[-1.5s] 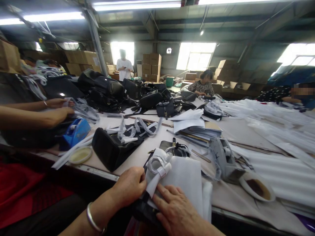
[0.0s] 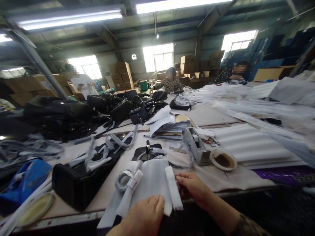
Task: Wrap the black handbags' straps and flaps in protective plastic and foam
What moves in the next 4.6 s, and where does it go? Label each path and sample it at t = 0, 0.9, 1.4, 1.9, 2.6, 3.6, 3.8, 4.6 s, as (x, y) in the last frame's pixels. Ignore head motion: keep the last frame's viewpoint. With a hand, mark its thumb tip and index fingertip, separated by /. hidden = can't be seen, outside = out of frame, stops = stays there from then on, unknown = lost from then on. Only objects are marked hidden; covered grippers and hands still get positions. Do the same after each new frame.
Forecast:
black handbag with foam sheet: (145, 189) (149, 190) (152, 190) (150, 193) (146, 199) (145, 208) (148, 210) (145, 208)
coiled strap bundled with foam: (128, 182) (131, 183) (144, 181) (142, 180) (112, 192) (94, 209) (101, 207) (109, 201)
folded white foam sleeve: (173, 187) (176, 184) (188, 212) hidden hidden hidden hidden outside
left hand: (157, 220)/(167, 205) (162, 207)/(166, 205) (163, 187)/(165, 199) (174, 213)/(175, 197) (121, 176)/(126, 178) (108, 229)/(110, 233) outside (114, 230)/outside
right hand: (174, 176)/(176, 183) (179, 185)/(177, 182) (183, 223)/(180, 223) unknown

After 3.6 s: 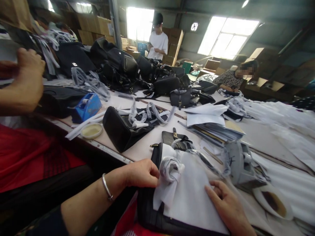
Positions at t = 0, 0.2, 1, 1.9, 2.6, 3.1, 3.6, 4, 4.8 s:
black handbag with foam sheet: (180, 187) (182, 190) (180, 187) (175, 190) (173, 183) (172, 176) (180, 178) (209, 198) (209, 198)
coiled strap bundled with foam: (170, 170) (173, 171) (186, 172) (177, 177) (176, 172) (185, 171) stops
black strap in clear plastic sleeve: (203, 157) (203, 157) (203, 157) (203, 157) (203, 157) (203, 157) (202, 149) (213, 156) (210, 149)
left hand: (156, 185)/(155, 188) (160, 196)/(153, 198) (159, 188)/(154, 196) (150, 191)/(144, 198) (161, 152)/(157, 154) (145, 159)/(142, 155) (158, 180)/(155, 156) (255, 175)/(245, 178) (259, 157)/(247, 165)
right hand: (207, 186)/(209, 186) (207, 188)/(209, 185) (224, 188)/(219, 180) (205, 196)/(203, 182) (175, 188)/(171, 162) (209, 169)/(207, 151) (215, 149)/(213, 143) (234, 128)/(226, 124) (277, 147)/(239, 143)

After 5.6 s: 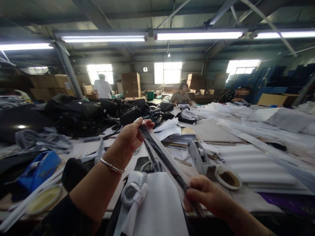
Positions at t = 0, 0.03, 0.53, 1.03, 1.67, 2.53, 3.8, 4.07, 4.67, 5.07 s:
black strap in clear plastic sleeve: (166, 161) (167, 161) (172, 153) (156, 156) (151, 164) (161, 163) (159, 171) (158, 174) (154, 172) (158, 177)
left hand: (143, 119)/(148, 121) (143, 118)/(149, 119) (176, 146)/(174, 155) (169, 167)/(168, 172) (166, 183)/(169, 183) (165, 195)/(166, 205) (168, 201)/(170, 207) (166, 206)/(171, 205) (164, 196)/(163, 202) (170, 210)/(171, 213)
right hand: (185, 192)/(187, 207) (189, 194)/(191, 210) (190, 194)/(192, 209) (175, 174)/(173, 179) (169, 188)/(168, 192) unknown

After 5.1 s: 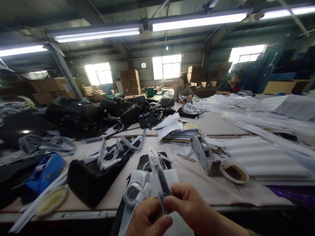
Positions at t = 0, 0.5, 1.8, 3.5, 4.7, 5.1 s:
black strap in clear plastic sleeve: (159, 177) (155, 176) (158, 182) (163, 180) (163, 189) (164, 183)
left hand: (172, 213)/(174, 214) (166, 200)/(168, 201) (167, 203)/(169, 205) (170, 183)/(173, 201) (171, 193)/(169, 197) (171, 186)/(170, 197)
right hand: (162, 202)/(169, 212) (167, 201)/(172, 215) (155, 196)/(165, 202) (164, 196)/(168, 209) (165, 188)/(164, 187) (168, 187)/(160, 176)

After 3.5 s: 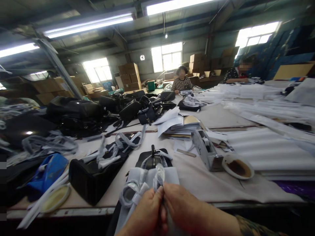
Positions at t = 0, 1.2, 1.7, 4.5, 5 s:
black strap in clear plastic sleeve: (158, 180) (159, 189) (160, 184) hidden hidden
left hand: (165, 184)/(169, 202) (167, 194)/(166, 198) (167, 188)/(167, 198) unknown
right hand: (159, 198)/(163, 212) (161, 188)/(160, 187) (165, 187)/(156, 176) (196, 173)/(196, 174) (190, 170)/(181, 165)

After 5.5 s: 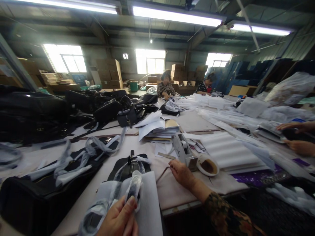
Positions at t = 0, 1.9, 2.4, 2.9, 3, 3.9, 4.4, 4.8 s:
black strap in clear plastic sleeve: (134, 189) (138, 193) (136, 195) (133, 199) (133, 198) (139, 195) (142, 193) (141, 191)
folded white foam sleeve: hidden (152, 229) (146, 215) (145, 213) (145, 212) (145, 225) (145, 233) (146, 232)
short tan tape strip: (162, 174) hidden hidden hidden hidden (160, 205) (158, 207) (153, 206)
left hand: (137, 196)/(137, 212) (144, 198)/(142, 212) (146, 198)/(146, 210) (145, 212)/(148, 228) (148, 212)/(150, 225) unknown
right hand: (171, 168)/(170, 169) outside (142, 222)/outside (142, 226)/outside (141, 226)/outside (169, 192)/(167, 195) (165, 200)/(166, 205) (153, 200)/(155, 203)

